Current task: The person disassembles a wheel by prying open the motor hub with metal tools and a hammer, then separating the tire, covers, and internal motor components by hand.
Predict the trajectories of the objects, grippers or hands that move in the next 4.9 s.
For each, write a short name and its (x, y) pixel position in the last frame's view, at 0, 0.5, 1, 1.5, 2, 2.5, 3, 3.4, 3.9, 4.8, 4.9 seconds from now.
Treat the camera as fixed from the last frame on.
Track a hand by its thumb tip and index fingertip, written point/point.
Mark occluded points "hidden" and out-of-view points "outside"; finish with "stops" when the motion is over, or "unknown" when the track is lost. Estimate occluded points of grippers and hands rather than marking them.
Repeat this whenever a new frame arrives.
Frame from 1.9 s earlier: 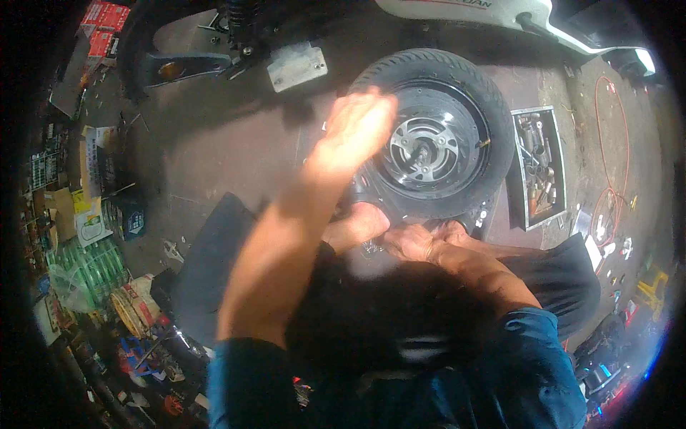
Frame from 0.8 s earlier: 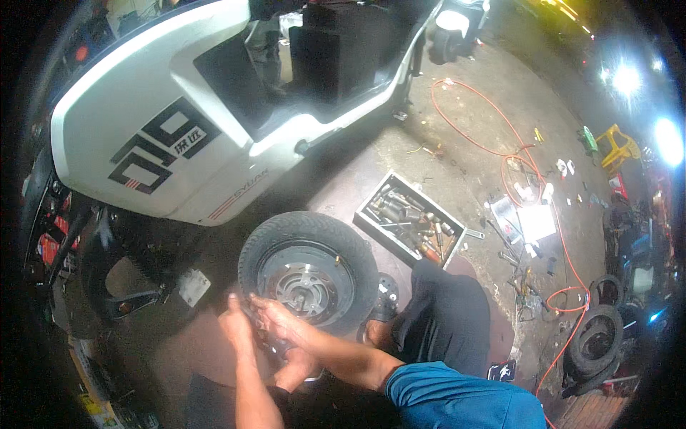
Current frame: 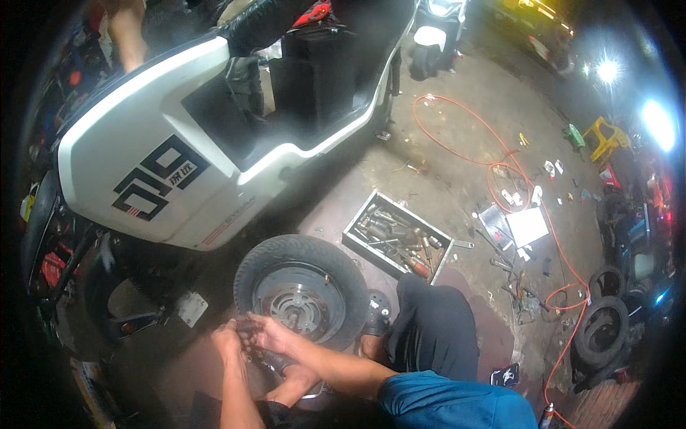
T-handle wrench with dark grip: (245, 329) (251, 323) (254, 316) (246, 314) (240, 313) (257, 307) (262, 299) (308, 268) (321, 285) (267, 283) (249, 301)
left hand: (232, 319)/(240, 321) (248, 319)/(236, 317) (255, 328)/(247, 307) (250, 328)/(242, 311) (231, 316)/(220, 311) (269, 331)/(256, 309) (247, 315)/(249, 302) (278, 295)/(270, 291) (286, 300)/(271, 290) (254, 297)/(253, 301) (239, 303)/(246, 309)
right hand: (249, 314)/(241, 320) (253, 300)/(242, 311) (252, 301)/(246, 307) (250, 300)/(246, 306) (256, 309)/(251, 311) (256, 295)/(253, 299) (270, 282)/(268, 272) (286, 281)/(274, 273) (286, 281)/(276, 269) (270, 289)/(269, 282) (271, 285)/(271, 278)

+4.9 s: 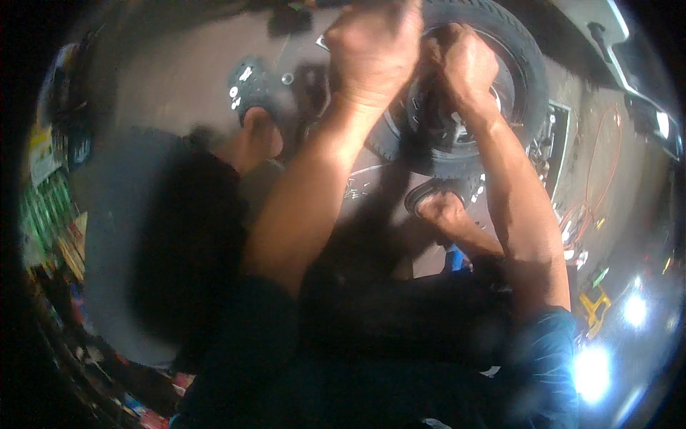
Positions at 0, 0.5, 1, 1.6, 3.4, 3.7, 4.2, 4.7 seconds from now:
T-handle wrench with dark grip: (394, 21) (306, 125) (331, 118) hidden (346, 309) hidden hidden hidden
left hand: (411, 11)/(402, 27) (321, 137)/(313, 134) (340, 148)/(331, 148) (367, 88)/(360, 93) (158, 196)/(123, 90) (146, 171)/(132, 75) (281, 275)/(265, 221) (274, 204)/(260, 188)
right hand: (441, 38)/(445, 32) (358, 208)/(359, 195) (380, 192)/(383, 181) (522, 154)/(504, 149) unknown

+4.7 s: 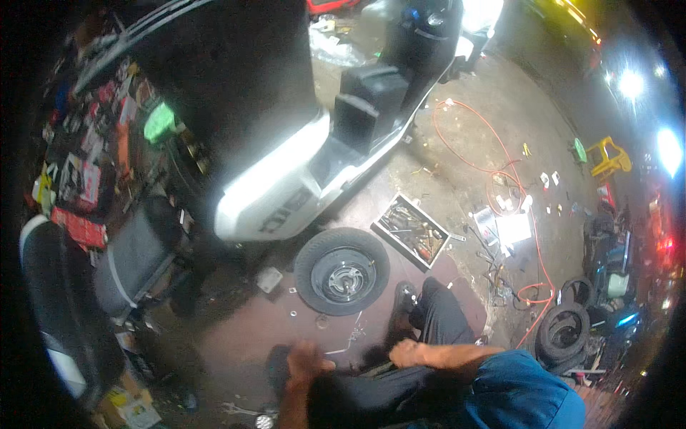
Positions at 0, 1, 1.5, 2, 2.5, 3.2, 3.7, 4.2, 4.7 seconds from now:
left hand: (317, 349)/(312, 348) outside/(288, 425) outside outside outside outside (104, 386)/(107, 384) unknown
right hand: (398, 361)/(399, 360) (454, 308)/(451, 298) (256, 253)/(246, 202) (285, 174)/(293, 122) (312, 175)/(313, 119) (242, 295)/(254, 273) (279, 412)/(290, 407) outside outside

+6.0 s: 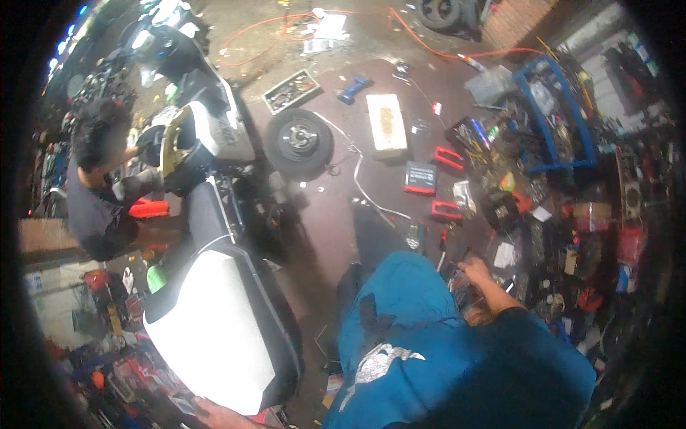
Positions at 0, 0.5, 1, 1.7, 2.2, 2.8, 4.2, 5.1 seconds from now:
left hand: (196, 398)/(194, 400) (191, 374)/(186, 384) (214, 349)/(213, 363) (286, 428)/(287, 422) (312, 410)/(313, 410) (214, 256)/(203, 260) (253, 32)/(254, 37) (270, 35)/(273, 40)
right hand: (460, 263)/(466, 262) (452, 204)/(456, 200) (399, 111)/(405, 112) (337, 128)/(340, 128) (250, 230)/(240, 226) (339, 104)/(341, 105) outside outside

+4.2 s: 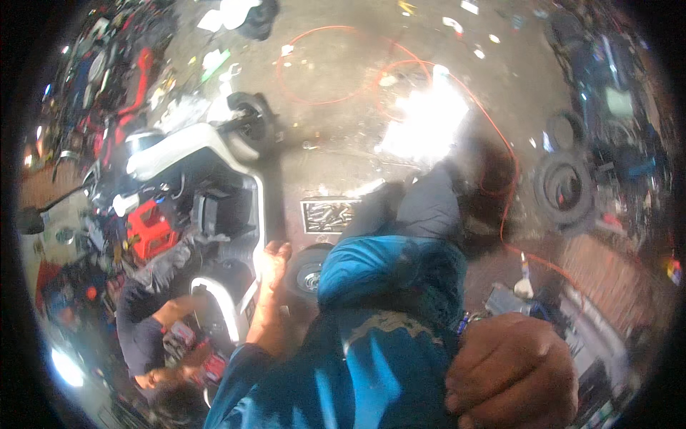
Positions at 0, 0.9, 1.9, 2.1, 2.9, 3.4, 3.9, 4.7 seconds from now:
bunch of long steel tire levers: hidden hidden hidden hidden (173, 198) (174, 189) (156, 193) (161, 69)
left hand: (288, 248)/(288, 248) (319, 211)/(321, 214) (224, 99)/(229, 104) (225, 102)/(232, 104) (214, 55)/(220, 49) (179, 54)/(183, 49) (162, 74)/(166, 73) (160, 83)/(162, 84)
right hand: outside (330, 24)/(330, 25) (198, 18)/(200, 19) (204, 22)/(206, 21) (163, 158)/(164, 157) (179, 180)/(180, 172) (155, 180)/(157, 176) (143, 121)/(149, 125)

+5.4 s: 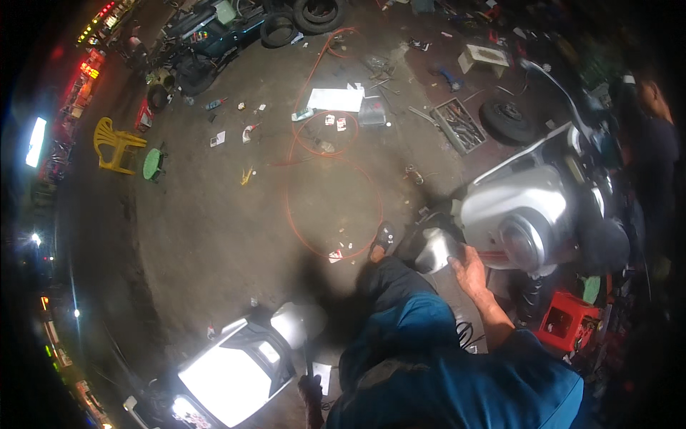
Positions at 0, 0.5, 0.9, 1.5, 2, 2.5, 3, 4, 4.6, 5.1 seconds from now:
bunch of long steel tire levers: (309, 365) (279, 269) (286, 125) (395, 45) (416, 69) (434, 160) (416, 102) (471, 88) (463, 72) (421, 51)
hammer: hidden hidden hidden hidden hidden (354, 70) (357, 67) (380, 4) outside (469, 8)
left hand: (318, 378)/(314, 383) (289, 295)/(287, 300) (288, 166)/(284, 174) (368, 81)/(371, 80) (367, 69)/(365, 74) (349, 78)/(354, 75) (354, 71)/(352, 71) (373, 6)/(372, 4) outside (465, 6)/(466, 6)
right hand: (452, 260)/(463, 245) (413, 207)/(426, 201) (325, 136)/(333, 142) (373, 60)/(366, 64) (408, 91)/(400, 95) (420, 188)/(419, 192) (397, 135)/(388, 141) (441, 111)/(442, 112) (435, 95)/(430, 91) (399, 58)/(398, 60)

